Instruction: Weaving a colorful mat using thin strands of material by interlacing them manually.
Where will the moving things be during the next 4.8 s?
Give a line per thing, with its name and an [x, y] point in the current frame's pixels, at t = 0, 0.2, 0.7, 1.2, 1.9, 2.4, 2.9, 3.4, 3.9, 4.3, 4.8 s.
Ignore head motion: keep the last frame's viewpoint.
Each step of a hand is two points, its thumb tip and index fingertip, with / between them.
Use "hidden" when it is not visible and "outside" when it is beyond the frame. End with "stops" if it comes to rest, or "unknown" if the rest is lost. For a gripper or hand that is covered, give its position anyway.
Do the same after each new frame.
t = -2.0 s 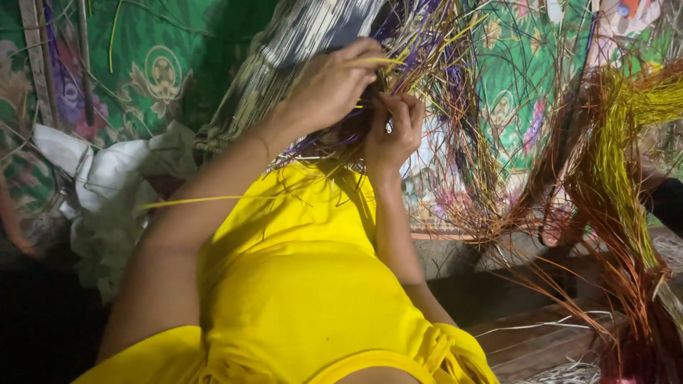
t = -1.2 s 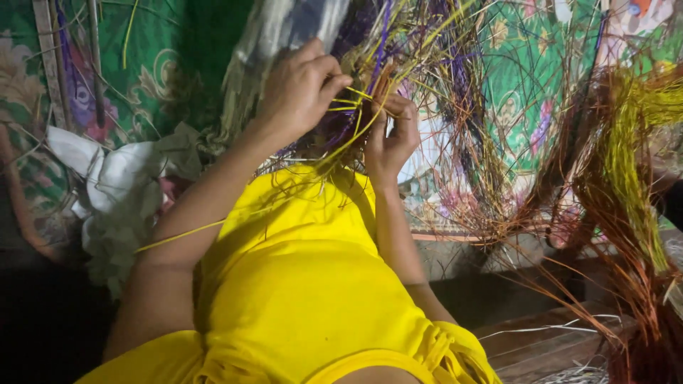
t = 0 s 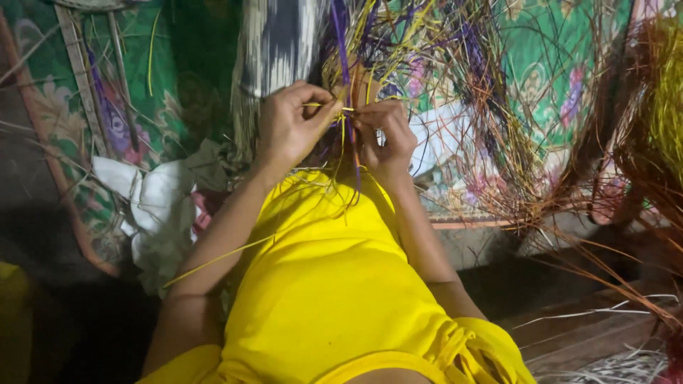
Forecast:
multicolored woven piece with loose strands: [347, 124] [348, 123] [352, 115] [359, 107] [353, 95] [352, 85] [355, 91] [352, 81] [350, 85] [353, 91] [353, 92]
long thin yellow strand: [293, 171] [311, 160] [273, 136] [277, 134] [320, 144] [334, 164] [322, 193] [335, 164] [375, 164] [383, 103] [407, 7]
left hand: [338, 109]/[336, 110] [333, 111]/[336, 113] [335, 91]/[334, 95] [345, 94]/[340, 93] [341, 88]/[339, 72] [337, 74]/[337, 69] [337, 74]/[332, 75] [334, 70]/[333, 74] [334, 69]/[329, 77] [335, 80]/[332, 80] [338, 74]/[338, 39]
right hand: [360, 116]/[358, 120] [357, 120]/[357, 124] [373, 98]/[373, 102] [382, 92]/[379, 94] [355, 71]/[352, 70] [345, 108]/[344, 104] [327, 154]/[321, 158] [339, 104]/[354, 108] [351, 104]/[354, 112] [379, 68]/[377, 75] outside

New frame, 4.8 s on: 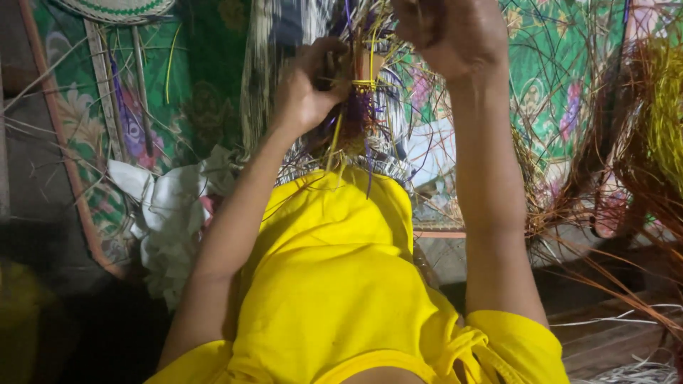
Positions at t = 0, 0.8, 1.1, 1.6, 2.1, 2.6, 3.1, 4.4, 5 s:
multicolored woven piece with loose strands: [361, 98] [359, 95] [360, 98] [362, 100] [361, 101] [370, 77] [374, 68] stops
long thin yellow strand: [411, 16] [414, 46] hidden hidden hidden hidden hidden hidden hidden
left hand: [346, 82]/[346, 49] [342, 87]/[343, 46] [348, 78]/[347, 49] [348, 84]/[346, 49] [352, 86]/[346, 53] [355, 50]/[330, 55] [355, 44]/[329, 46] [360, 38]/[339, 38] [361, 38]/[341, 38]
right hand: outside [525, 33]/[447, 33] [384, 156]/[373, 152] [344, 174]/[348, 155] [344, 170]/[351, 182] [360, 145]/[361, 137] [353, 171]/[357, 169] [391, 132]/[390, 123] [359, 130]/[346, 133]

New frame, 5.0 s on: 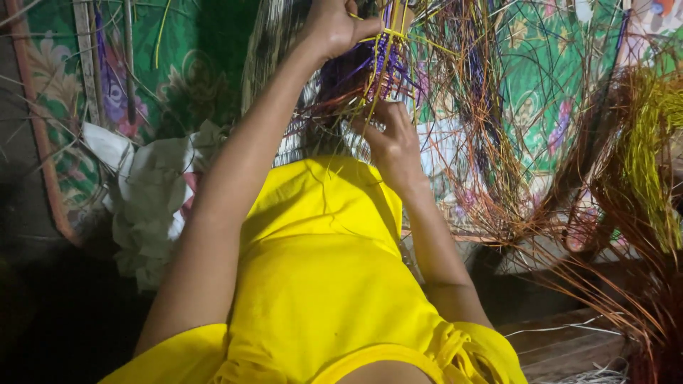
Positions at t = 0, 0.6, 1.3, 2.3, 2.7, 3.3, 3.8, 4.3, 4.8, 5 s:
multicolored woven piece with loose strands: [384, 59] [388, 65] [385, 65] [383, 64] [383, 70] [384, 78] [383, 79] [378, 87] [365, 96] [362, 101]
left hand: [375, 27]/[354, 23] [379, 43]/[379, 11] [376, 41]/[363, 6] [377, 39]/[364, 5] [377, 44]/[376, 10] [378, 55]/[378, 23] [381, 60]/[379, 27] [370, 65]/[372, 36] [364, 79]/[372, 49] [347, 86]/[356, 50]
right hand: [366, 120]/[353, 121] [365, 132]/[363, 132] [376, 188]/[351, 190] [351, 138]/[367, 127] [358, 142]/[359, 144] [359, 150]/[356, 152] [356, 159]/[353, 157] [388, 208]/[383, 183] [388, 72]/[381, 63] [383, 66]/[375, 54]

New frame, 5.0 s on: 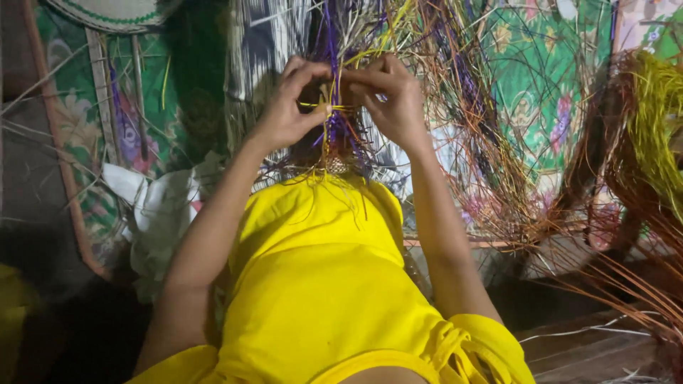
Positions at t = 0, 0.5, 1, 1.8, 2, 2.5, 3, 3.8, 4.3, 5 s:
multicolored woven piece with loose strands: [341, 119] [335, 114] [334, 109] [333, 103] [331, 103] [336, 101] [341, 103] [333, 102] stops
left hand: [327, 107]/[331, 74] [330, 100]/[335, 85] [328, 93]/[331, 89] [323, 87]/[313, 86] [321, 87]/[310, 86] [326, 88]/[319, 85] [335, 85]/[339, 79] [305, 94]/[310, 86] [327, 87]/[316, 76] [332, 81]/[319, 82]
right hand: [356, 86]/[347, 76] [372, 34]/[380, 15] [332, 92]/[317, 84] [318, 135]/[316, 130] [337, 120]/[323, 112] [339, 109]/[335, 107] [354, 25]/[341, 39] [329, 54]/[328, 48] [339, 15]/[340, 9] [324, 156]/[312, 154]

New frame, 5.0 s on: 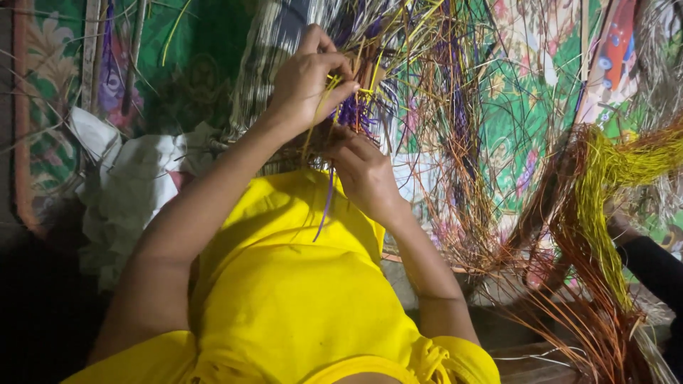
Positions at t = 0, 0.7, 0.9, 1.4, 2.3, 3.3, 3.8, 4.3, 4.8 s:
multicolored woven piece with loose strands: [355, 105] [358, 106] [359, 108] [361, 100] [364, 112] [366, 108] [363, 104] [369, 108] [371, 109]
left hand: [353, 86]/[341, 85] [354, 82]/[363, 52] [358, 86]/[360, 62] [348, 85]/[371, 64] [362, 87]/[361, 80] [362, 91]/[364, 84] [374, 66]/[366, 60] [366, 88]/[364, 79] [377, 93]/[364, 87]
right hand: [336, 159]/[324, 154] [358, 116]/[369, 99] [373, 120]/[368, 114] [386, 76]/[384, 76] [379, 102]/[389, 88] [381, 78]/[389, 73] [386, 78]/[391, 69] [363, 128]/[364, 123] [373, 116]/[381, 109]

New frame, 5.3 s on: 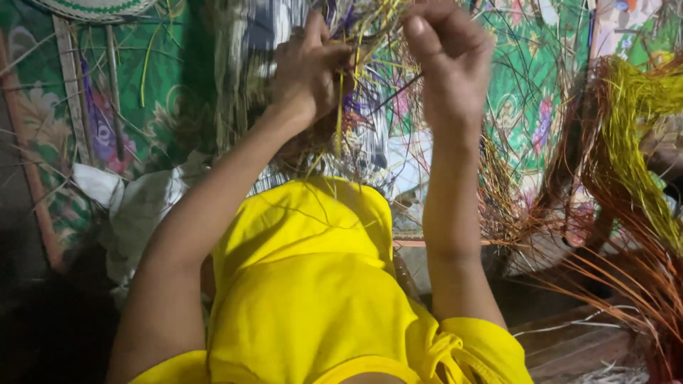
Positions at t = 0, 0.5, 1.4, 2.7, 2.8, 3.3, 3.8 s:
multicolored woven piece with loose strands: [341, 96] [345, 95] [340, 95] [332, 80] [329, 79] [335, 88] [332, 86]
left hand: [354, 44]/[332, 46] [339, 78]/[337, 61] [351, 63]/[333, 67] [346, 45]/[327, 34] [345, 36]/[337, 30] [354, 18]/[338, 36] unknown
right hand: [409, 30]/[409, 20] [355, 44]/[367, 16] [354, 113]/[353, 83] [346, 88]/[348, 44] [339, 80]/[340, 51] [332, 97]/[324, 88] [330, 128]/[324, 91]

